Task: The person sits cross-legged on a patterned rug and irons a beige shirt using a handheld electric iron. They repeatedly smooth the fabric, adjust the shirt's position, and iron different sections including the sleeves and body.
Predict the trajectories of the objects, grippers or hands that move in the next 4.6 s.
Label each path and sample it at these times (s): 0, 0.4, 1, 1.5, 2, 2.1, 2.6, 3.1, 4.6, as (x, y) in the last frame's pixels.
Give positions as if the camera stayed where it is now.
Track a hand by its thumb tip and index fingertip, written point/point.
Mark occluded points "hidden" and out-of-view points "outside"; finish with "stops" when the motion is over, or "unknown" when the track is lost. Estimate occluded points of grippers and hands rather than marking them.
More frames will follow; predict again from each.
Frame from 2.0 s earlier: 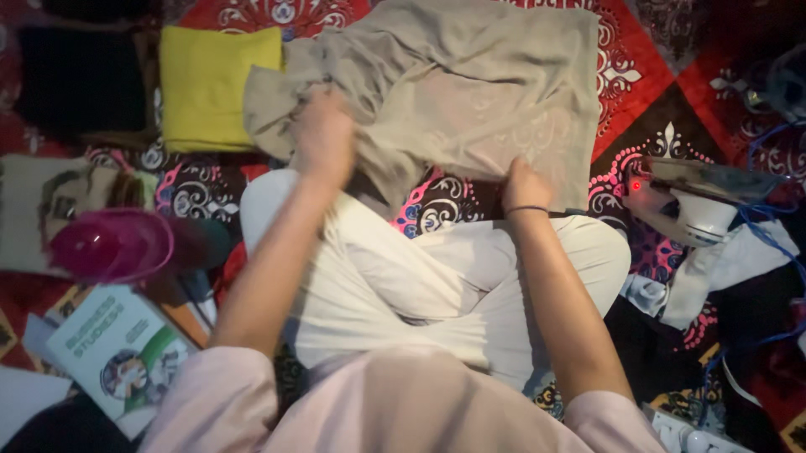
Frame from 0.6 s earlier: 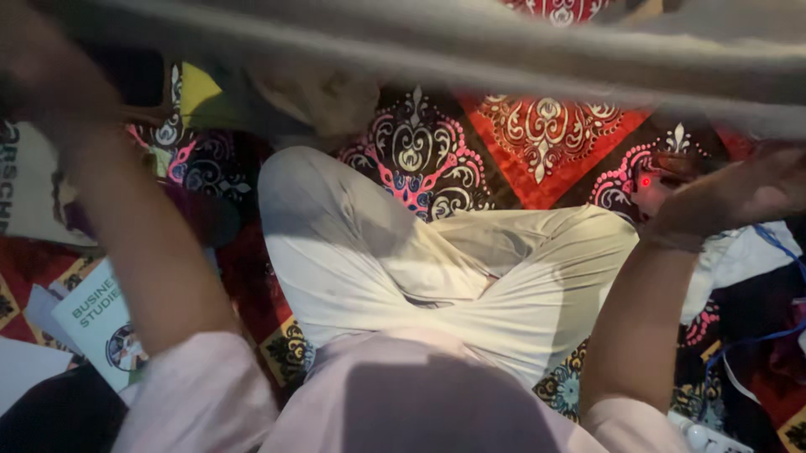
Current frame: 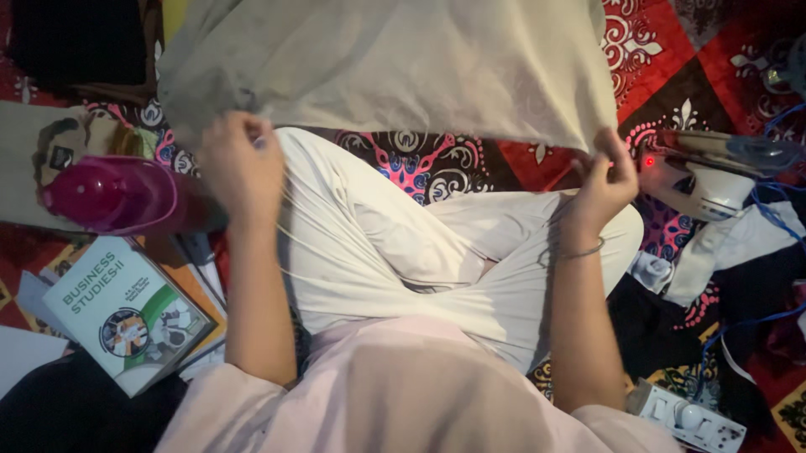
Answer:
sheer beige garment: (390, 63) (379, 94) (431, 40) (439, 79) (396, 76) (396, 77) (399, 70) (408, 86) (406, 50)
left hand: (277, 132)/(266, 131) (435, 135)/(456, 143) (310, 6)/(313, 8) (356, 93)/(340, 82) (395, 121)/(370, 121) (395, 119)/(370, 121) (381, 130)/(373, 97) (391, 166)/(388, 158) (475, 161)/(456, 107)
right hand: (604, 148)/(610, 130) (645, 204)/(636, 188) (693, 83)/(668, 68) (733, 92)/(706, 62) (536, 133)/(557, 113) (528, 128)/(539, 104) (573, 122)/(581, 112) (589, 134)/(600, 130) (588, 59)/(598, 37)

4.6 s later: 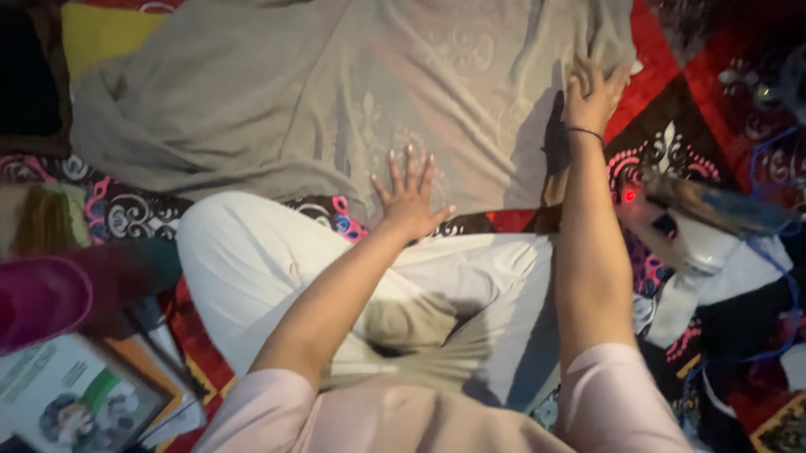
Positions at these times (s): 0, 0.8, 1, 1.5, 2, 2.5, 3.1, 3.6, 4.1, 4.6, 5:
sheer beige garment: (371, 94) (373, 110) (370, 119) (368, 132) (378, 116) (378, 116) (378, 116) (339, 135) (328, 128) (347, 128) (358, 123)
white electric iron with blue cord: (703, 224) (703, 224) (703, 224) (703, 224) (703, 224) (740, 184) (508, 131) (475, 197) (407, 161) (397, 169) (504, 200)
left hand: (454, 212)/(429, 155) (453, 218)/(429, 157) (451, 229)/(428, 160) (405, 212)/(411, 203) (566, 265)/(572, 246) (518, 274)/(510, 234) (396, 173)/(388, 163) (345, 162)/(342, 157) (344, 156)/(329, 137) (361, 185)/(352, 157) (417, 187)/(406, 169)
right hand: (571, 86)/(582, 62) (591, 117)/(654, 87) (540, 173)/(543, 159) (559, 183)/(556, 175) (657, 271)/(701, 269) (695, 192)/(724, 182) (492, 129)/(527, 112) (463, 221)/(477, 182) (390, 179)/(421, 159) (371, 177)/(387, 161) (495, 235)/(502, 187)

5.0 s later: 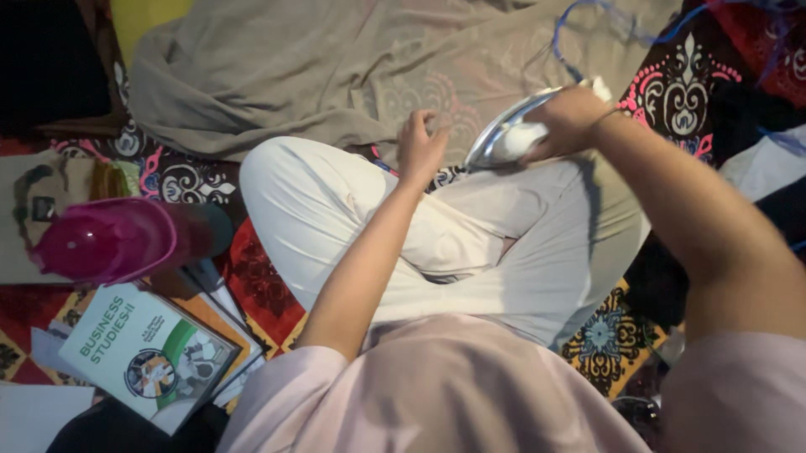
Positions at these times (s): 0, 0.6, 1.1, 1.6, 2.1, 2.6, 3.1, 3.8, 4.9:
sheer beige garment: (384, 69) (409, 55) (418, 34) (411, 70) (411, 70) (401, 68) (382, 72) (401, 63) (430, 71)
white electric iron with blue cord: (531, 127) (522, 119) (494, 70) (450, 120) (492, 135) (554, 89) (589, 54) (681, 56) (657, 53)
left hand: (444, 131)/(431, 116) (434, 115)/(421, 102) (453, 113)/(445, 85) (524, 171)/(548, 150) (498, 194)/(516, 177) (449, 154)/(458, 131) (318, 104)/(317, 98) (497, 99)/(490, 107) (493, 162)/(505, 166)
right hand: (526, 162)/(527, 118) (511, 138)/(525, 107) (473, 74)/(503, 62) (441, 127)/(464, 106) (491, 149)/(482, 125) (564, 60)/(572, 57) (588, 59)/(608, 42) (667, 67)/(701, 44) (653, 51)/(684, 28)

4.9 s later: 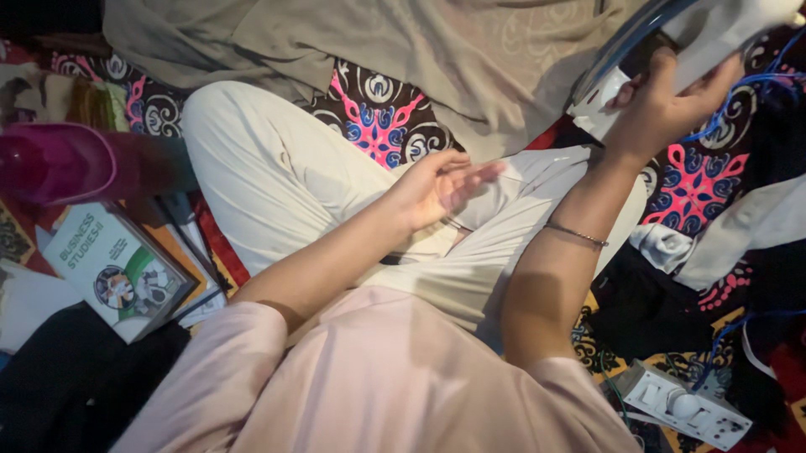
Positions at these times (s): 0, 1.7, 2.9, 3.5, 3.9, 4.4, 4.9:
sheer beige garment: (397, 38) (371, 31) (378, 37) (365, 41) outside stops
white electric iron with blue cord: (667, 57) (671, 65) (676, 57) (520, 60) (551, 56) (568, 18) (565, 28)
left hand: (457, 154)/(468, 161) (557, 8)/(542, 13) (486, 118)/(487, 108) (412, 81)/(405, 82) (436, 109)/(440, 115) (462, 112)/(455, 119) (440, 108)/(444, 117)
right hand: (663, 53)/(710, 29) (662, 69)/(679, 60) (680, 58)/(708, 44) (519, 79)/(535, 66) (535, 73)/(554, 57) (542, 56)/(567, 27) (538, 69)/(565, 46)

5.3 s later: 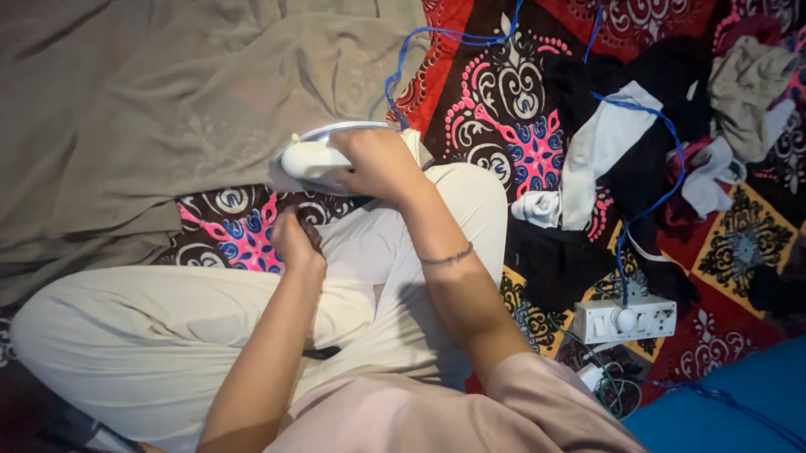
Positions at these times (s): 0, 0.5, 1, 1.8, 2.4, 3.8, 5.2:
sheer beige garment: (183, 107) (183, 107) (183, 107) (172, 133) (134, 218) (215, 198) (228, 205)
white electric iron with blue cord: (340, 156) (335, 156) (337, 164) (335, 165) (302, 162) (341, 125) (380, 104)
left hand: (292, 204)/(299, 211) (277, 202)/(290, 215) (280, 206)/(299, 209) (222, 172)/(228, 168) (209, 200)/(220, 210) (218, 190)/(221, 184) (341, 228)/(335, 217)
right hand: (337, 173)/(338, 151) (333, 178)/(332, 152) (328, 183)/(333, 150) (317, 181)/(327, 150) (294, 179)/(303, 139) (326, 121)/(351, 95) (352, 87)/(379, 79)

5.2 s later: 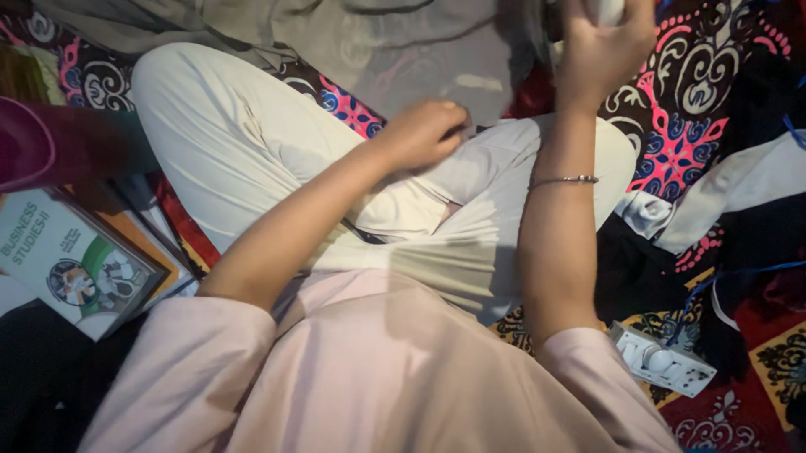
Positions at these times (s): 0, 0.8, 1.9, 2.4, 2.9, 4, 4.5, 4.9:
sheer beige garment: (384, 44) outside outside outside outside outside outside (341, 86)
white electric iron with blue cord: (586, 23) (485, 2) (696, 96) (672, 83) (684, 93) stops
left hand: (458, 135)/(458, 122) (421, 168)/(422, 140) (612, 212)/(637, 187) (616, 207)/(637, 181) (533, 163)/(523, 95) (437, 116)/(437, 81) (121, 18)/outside (144, 185)/(123, 150)
right hand: outside outside (674, 116)/(696, 115) (620, 126)/(645, 122) (605, 168)/(633, 169) (526, 89)/(535, 79) (638, 176)/(658, 170) (642, 219)/(645, 213)

